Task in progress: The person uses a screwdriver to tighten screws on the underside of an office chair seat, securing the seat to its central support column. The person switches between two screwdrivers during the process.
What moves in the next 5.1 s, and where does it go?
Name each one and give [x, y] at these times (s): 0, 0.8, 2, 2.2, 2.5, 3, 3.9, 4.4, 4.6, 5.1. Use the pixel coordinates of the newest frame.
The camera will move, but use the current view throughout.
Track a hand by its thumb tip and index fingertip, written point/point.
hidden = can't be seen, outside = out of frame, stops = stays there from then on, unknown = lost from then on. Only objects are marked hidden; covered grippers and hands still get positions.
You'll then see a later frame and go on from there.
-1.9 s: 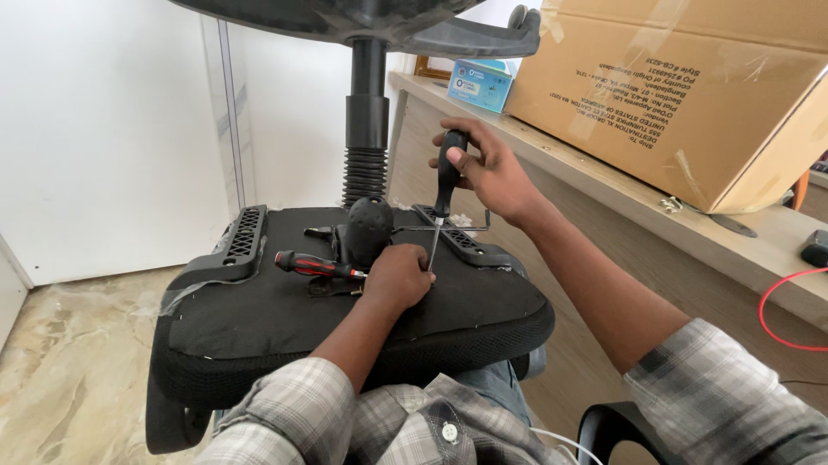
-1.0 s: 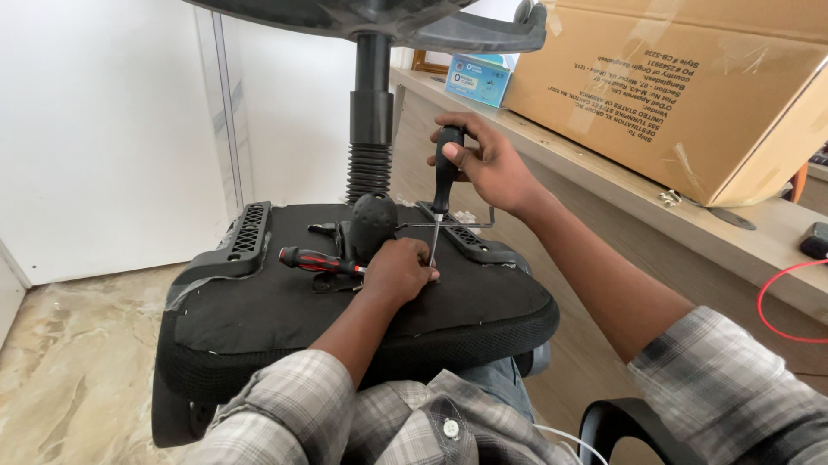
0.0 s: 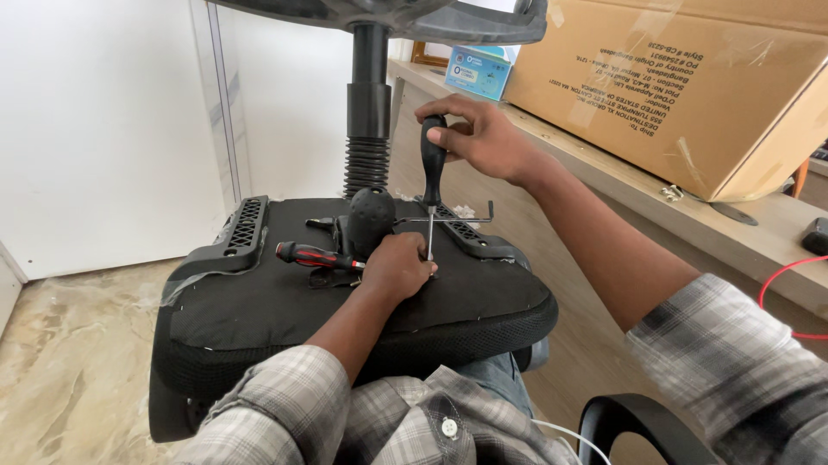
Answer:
right hand: [431, 132]/[418, 116] [432, 137]/[413, 111] [411, 137]/[404, 113] [416, 137]/[403, 114] [417, 127]/[400, 115] [422, 140]/[424, 116] [415, 132]/[411, 99] [430, 148]/[428, 118] [424, 136]/[419, 94] [430, 142]/[426, 116]

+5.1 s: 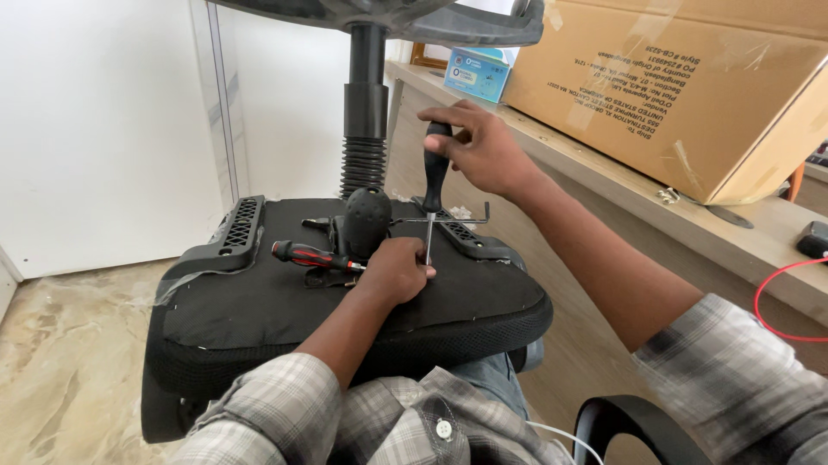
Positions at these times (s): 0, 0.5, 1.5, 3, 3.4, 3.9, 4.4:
right hand: [428, 144]/[424, 118] [436, 137]/[422, 107] [440, 138]/[427, 116] [431, 152]/[426, 111] [447, 137]/[437, 112] [430, 129]/[419, 108] [415, 132]/[406, 108]

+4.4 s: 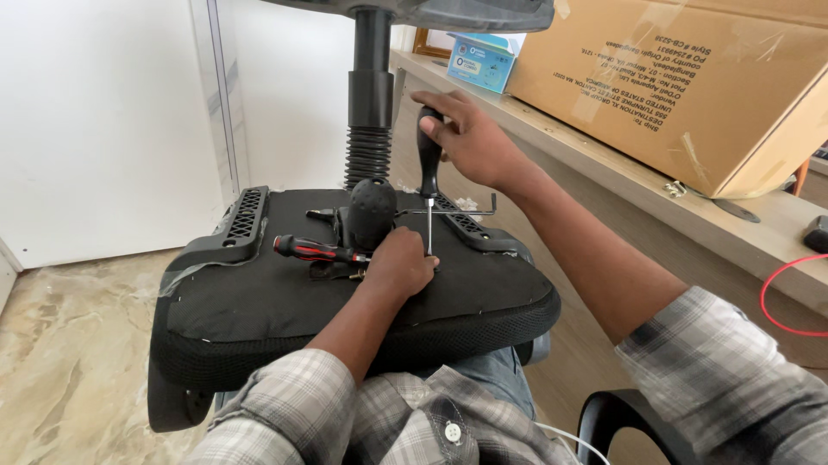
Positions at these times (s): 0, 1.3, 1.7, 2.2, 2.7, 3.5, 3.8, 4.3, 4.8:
right hand: [421, 122]/[412, 98] [428, 126]/[425, 108] [432, 130]/[423, 103] [428, 129]/[424, 108] [437, 116]/[433, 94] [445, 120]/[436, 96] [430, 120]/[409, 105] [416, 130]/[422, 103] [422, 113]/[418, 96]

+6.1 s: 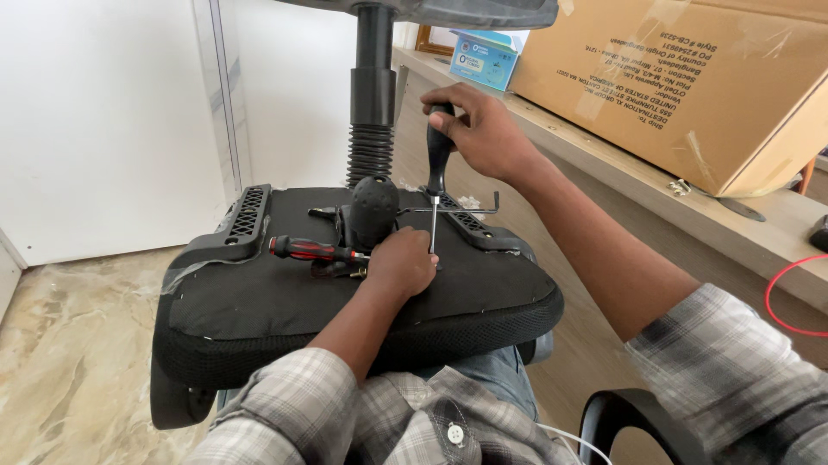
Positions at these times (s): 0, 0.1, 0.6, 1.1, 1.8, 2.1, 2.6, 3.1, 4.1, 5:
black-handled screwdriver: [437, 169] [432, 170] [433, 168] [430, 172] [451, 170] [439, 170] [423, 170] [424, 171] [420, 171] [437, 174]
left hand: [435, 259]/[423, 254] [435, 259]/[423, 254] [431, 259]/[418, 258] [450, 231]/[424, 204] [425, 195]/[421, 193] [440, 257]/[427, 245] [433, 257]/[419, 253] stops
right hand: [433, 120]/[425, 101] [429, 120]/[415, 96] [428, 115]/[415, 92] [420, 125]/[415, 107] [452, 118]/[447, 104] [435, 123]/[422, 102] [424, 119]/[403, 102] [426, 117]/[404, 102] [410, 135]/[402, 107] [421, 147]/[432, 112]

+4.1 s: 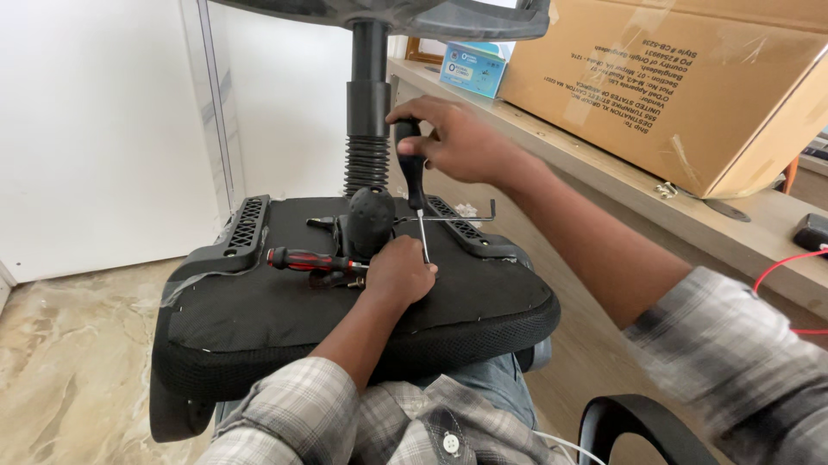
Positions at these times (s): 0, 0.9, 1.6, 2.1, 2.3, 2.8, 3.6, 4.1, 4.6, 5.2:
black-handled screwdriver: [414, 183] [431, 186] [455, 184] [444, 182] [445, 181] [451, 164] [468, 165] [477, 156] [447, 230] [483, 234]
red and black screwdriver: [320, 262] [320, 262] [320, 262] [320, 262] [320, 262] [320, 262] [341, 260] [344, 251] [421, 241] [464, 242]
left hand: [434, 270]/[419, 262] [429, 268]/[419, 265] [431, 267]/[423, 261] [427, 264]/[421, 256] [432, 263]/[419, 256] [415, 224]/[407, 221] [308, 232]/[296, 242] [333, 258]/[302, 247] [379, 245]/[367, 221] [358, 166]/[353, 170]
right hand: [404, 149]/[396, 121] [414, 160]/[425, 126] [452, 155]/[444, 121] [435, 158]/[441, 122] [431, 142]/[440, 125] [453, 146]/[475, 85] [486, 142]/[517, 111] [506, 137]/[536, 104] [432, 250]/[428, 237] [474, 255]/[484, 246]

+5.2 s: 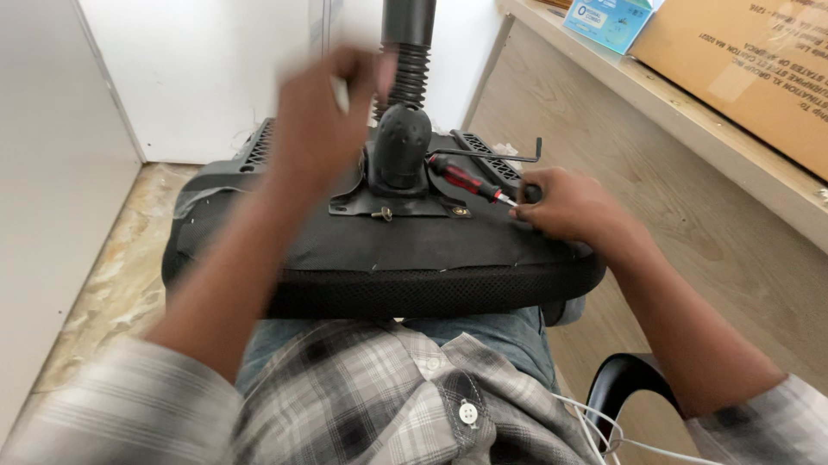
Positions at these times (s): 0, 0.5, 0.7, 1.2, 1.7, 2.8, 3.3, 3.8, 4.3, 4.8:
black-handled screwdriver: [532, 194] [539, 202] [536, 201] [539, 204] [548, 214] [553, 136] [573, 136] [513, 184] [503, 225] [528, 191]
red and black screwdriver: [477, 186] [464, 199] stops
left hand: [383, 80]/[379, 86] [368, 38]/[367, 49] [372, 33]/[370, 45] [382, 31]/[380, 42] [425, 43]/[424, 53] [465, 228]/[456, 226] [472, 224]/[464, 220] [473, 228]/[465, 199] [471, 226]/[473, 189] [470, 220]/[473, 175]
right hand: [515, 215]/[530, 207] [522, 223]/[534, 209] [521, 220]/[529, 206] [523, 224]/[531, 206] [526, 230]/[539, 225] [562, 61]/[601, 10] [596, 105]/[666, 97] [528, 176]/[548, 170] [494, 249]/[501, 210] [539, 220]/[547, 193]

